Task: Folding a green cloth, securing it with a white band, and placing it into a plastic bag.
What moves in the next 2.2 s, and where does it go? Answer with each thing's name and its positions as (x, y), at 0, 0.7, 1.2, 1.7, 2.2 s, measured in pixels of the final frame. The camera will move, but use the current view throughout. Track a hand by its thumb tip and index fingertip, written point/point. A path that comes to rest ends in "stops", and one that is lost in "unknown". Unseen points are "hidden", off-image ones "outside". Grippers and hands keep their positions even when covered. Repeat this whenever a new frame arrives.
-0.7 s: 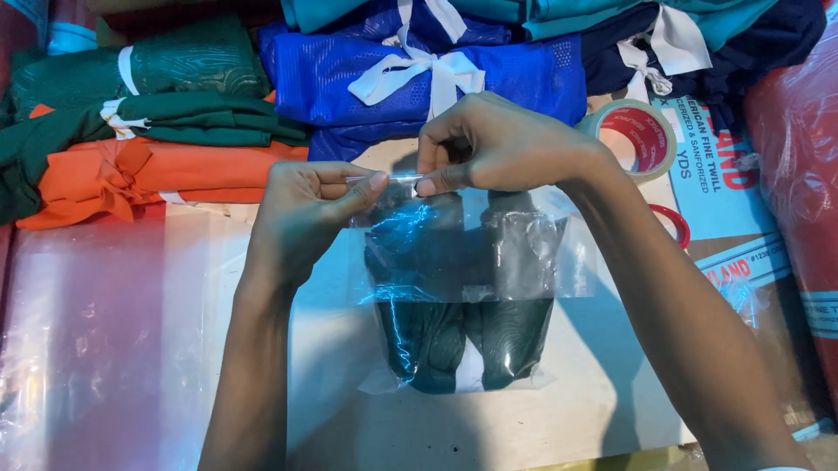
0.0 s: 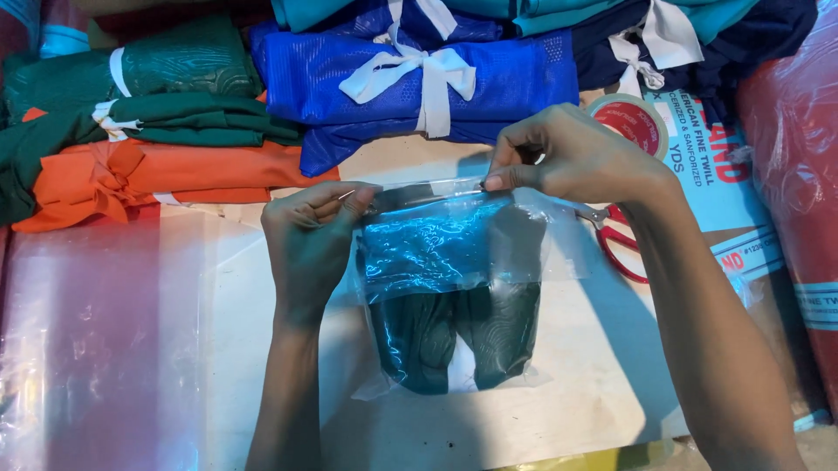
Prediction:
clear plastic bag with folded green cloth: (454, 288) (444, 276) (439, 274) (446, 266) (447, 263)
left hand: (365, 185)/(371, 183) (352, 189)/(357, 188) (331, 182)/(322, 153) (415, 241)/(410, 228) (410, 252)/(410, 243)
right hand: (486, 184)/(495, 190) (519, 184)/(516, 161) (487, 254)/(508, 181) (499, 242)/(526, 165) (499, 229)/(525, 177)

